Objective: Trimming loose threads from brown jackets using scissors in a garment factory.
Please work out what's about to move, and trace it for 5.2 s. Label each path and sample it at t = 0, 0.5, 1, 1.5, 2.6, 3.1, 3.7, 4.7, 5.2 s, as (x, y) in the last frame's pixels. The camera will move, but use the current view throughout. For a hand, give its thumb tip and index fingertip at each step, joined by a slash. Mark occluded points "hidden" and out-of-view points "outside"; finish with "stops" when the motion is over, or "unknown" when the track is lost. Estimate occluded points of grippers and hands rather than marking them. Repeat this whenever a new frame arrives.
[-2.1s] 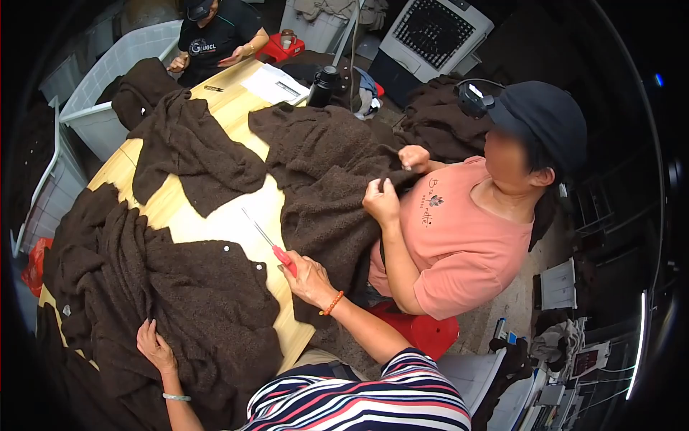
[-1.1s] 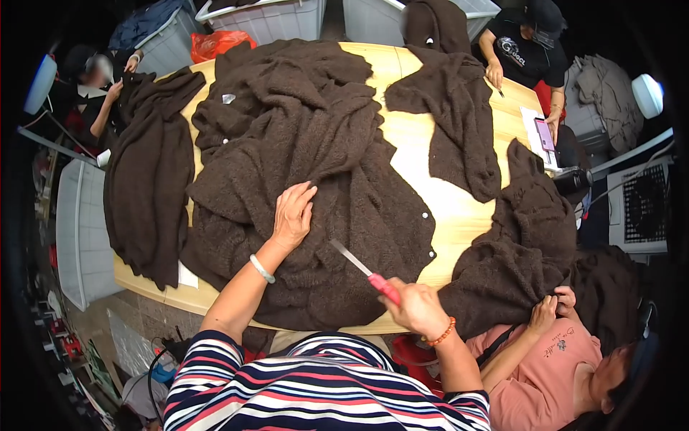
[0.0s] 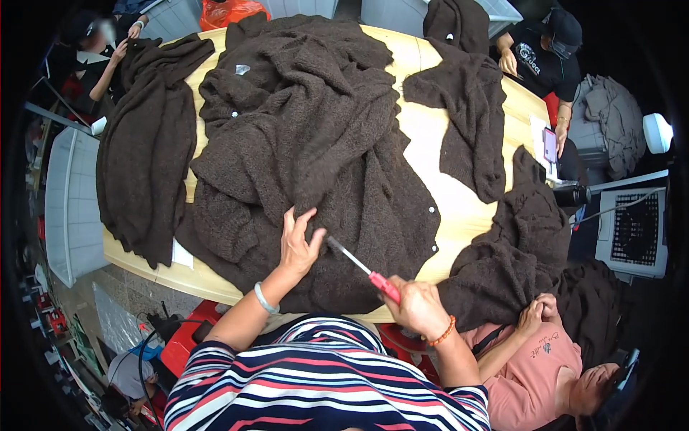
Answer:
red-handled trimming tool: (372, 276) (409, 265) (408, 278) hidden (289, 262) (321, 217) (395, 235) (417, 228) (400, 220)
brown knit jacket: (307, 145) (308, 159) (319, 179) (257, 288) hidden (145, 156) stops
brown knit jacket: hidden hidden hidden hidden (273, 199) (273, 199) (302, 206) (338, 206) (327, 203)
left hand: (325, 230)/(313, 208) (312, 233)/(297, 207) (303, 201)/(304, 176) (466, 110)/(473, 60) unknown
right hand: (385, 295)/(390, 289) (416, 287)/(421, 285) (411, 300)/(418, 296) (330, 299)/(319, 282) (307, 280)/(295, 265) (325, 241)/(329, 228) (391, 258)/(395, 253) (410, 246)/(414, 246) (396, 244)/(406, 240)

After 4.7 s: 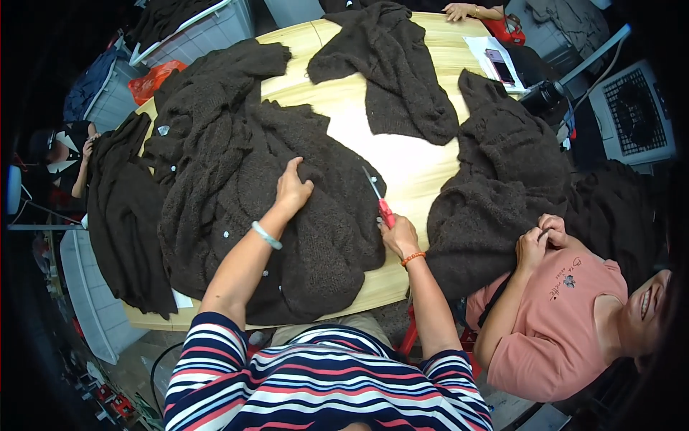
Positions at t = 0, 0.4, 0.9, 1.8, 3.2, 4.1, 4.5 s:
red-handled trimming tool: (381, 200) (360, 199) (305, 273) (334, 263) (347, 273) (331, 259) (283, 219)
brown knit jacket: (291, 210) (265, 213) (233, 226) (225, 228) (228, 226) (222, 225) (222, 225)
left hand: (310, 183)/(295, 157) (219, 206)/(217, 179) (158, 207)/(153, 189) (232, 182)/(214, 160) (293, 244)/(290, 219) (262, 203)/(249, 174) (264, 203)/(250, 175)
right hand: (380, 221)/(386, 220) (366, 225)/(375, 217) (319, 292)/(322, 281) (335, 285)/(343, 273) (355, 291)/(367, 283) (338, 278)/(348, 270) (295, 239)/(311, 235)

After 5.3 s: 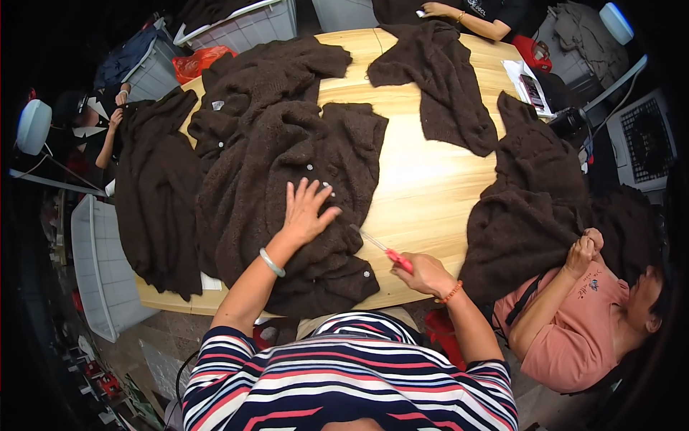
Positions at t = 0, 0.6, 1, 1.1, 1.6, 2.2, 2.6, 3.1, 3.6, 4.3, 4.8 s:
red-handled trimming tool: (388, 251) (413, 230) (465, 196) (457, 176) (408, 181) (419, 179) (435, 236) (372, 266) (379, 258) (353, 273) (344, 280)
brown knit jacket: (285, 194) (298, 187) (393, 98) (266, 151) (322, 228) (341, 219) (331, 228) (322, 220) stops
left hand: (336, 215)/(330, 188) (430, 174)/(442, 154) unknown
right hand: (394, 268)/(401, 265) (414, 247)/(420, 244) (450, 201)/(453, 197) (453, 198)/(455, 194) (411, 202)/(413, 191) (426, 202)/(425, 192) (441, 257)/(443, 249) (389, 278)/(395, 268) (395, 273)/(392, 259) (373, 281)/(375, 269) (372, 287)/(375, 275)

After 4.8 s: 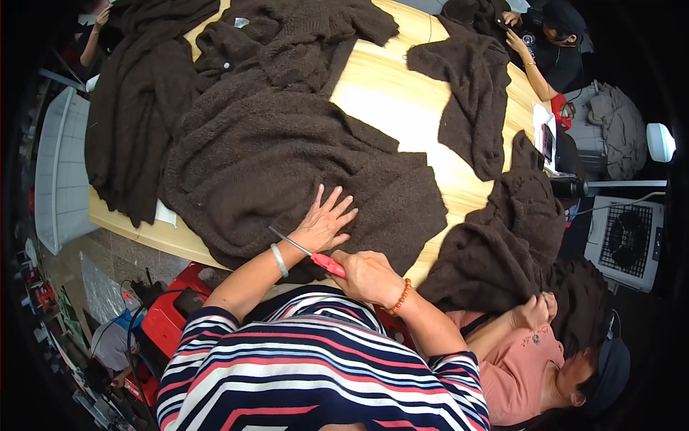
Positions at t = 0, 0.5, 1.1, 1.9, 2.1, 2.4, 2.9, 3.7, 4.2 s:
red-handled trimming tool: (312, 255) (348, 252) (334, 260) (301, 275) (250, 185) (454, 142) (571, 180) (531, 222) (417, 166)
brown knit jacket: (307, 183) (307, 183) (307, 183) (309, 186) (343, 228) (426, 233) (515, 229) (516, 175) (516, 175)
left hand: (345, 236)/(353, 210) (305, 210)/(306, 186) (278, 208)/(275, 195) (221, 244)/(222, 240) (309, 373)/(332, 387) (422, 361)/(450, 372) (508, 295)/(539, 300) (406, 233)/(410, 220) (254, 169)/(229, 156)
right hand: (340, 272)/(345, 259) (360, 270)/(369, 262) (352, 273)/(357, 265) (321, 283)/(319, 271) (326, 250)/(322, 231) (440, 244)/(453, 225) (515, 250)/(534, 234) (519, 225)/(519, 226) (410, 189)/(415, 171)

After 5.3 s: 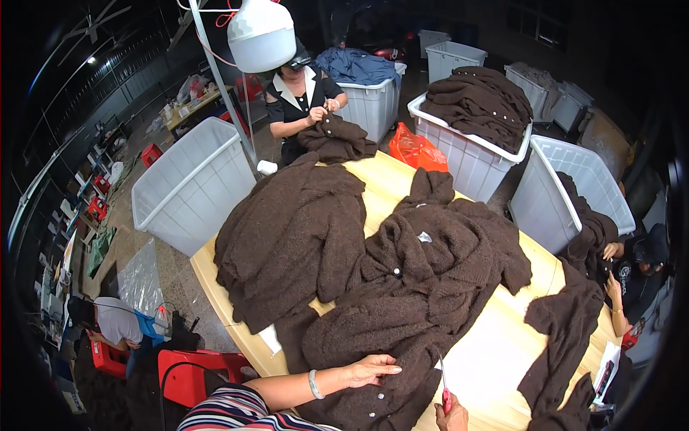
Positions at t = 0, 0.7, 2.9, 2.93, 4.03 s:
red-handled trimming tool: (446, 391) (454, 421) outside outside (445, 426)
brown knit jacket: (382, 329) (388, 345) (429, 327) (432, 325) (424, 366)
left hand: (397, 367)/(401, 366) outside (415, 383)/(412, 368) (393, 410)/(387, 392) (341, 350)/(374, 351)
right hand: (438, 403)/(446, 390) outside/(456, 421) outside outside outside/(453, 429)

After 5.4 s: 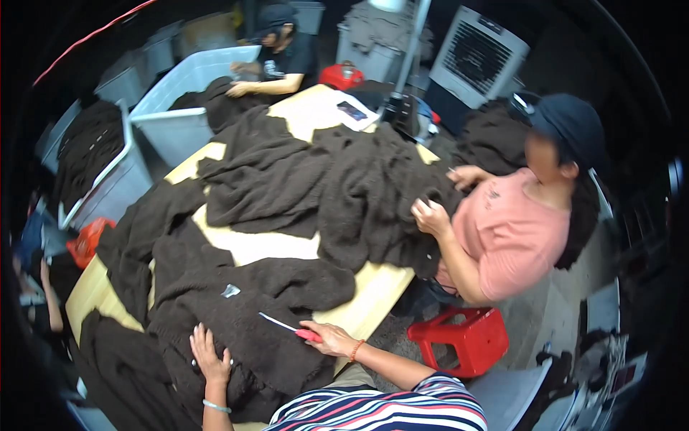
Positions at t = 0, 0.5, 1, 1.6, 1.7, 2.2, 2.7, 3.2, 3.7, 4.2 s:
red-handled trimming tool: (298, 332) (301, 325) (310, 283) (241, 369) (247, 364) (262, 362) (256, 369) (283, 361) (301, 352) (301, 356)
brown knit jacket: (237, 318) (237, 318) (222, 317) (224, 312) (221, 313) (221, 313) (224, 314) stops
left hand: (222, 353)/(207, 333) (224, 362)/(204, 347) (201, 372)/(198, 367) (198, 358)/(197, 359) (194, 360)/(194, 360) (201, 359)/(204, 359) (200, 360)/(209, 357) (224, 357)/(226, 352) (246, 348)/(251, 343) (243, 347)/(247, 344)
right hand: (306, 344)/(299, 325) (315, 334)/(303, 324) (315, 299)/(304, 286) (257, 374)/(255, 362) (262, 373)/(261, 361) (274, 370)/(263, 354) (270, 376)/(260, 362) (297, 372)/(289, 358) (312, 362)/(302, 349) (314, 366)/(308, 354)

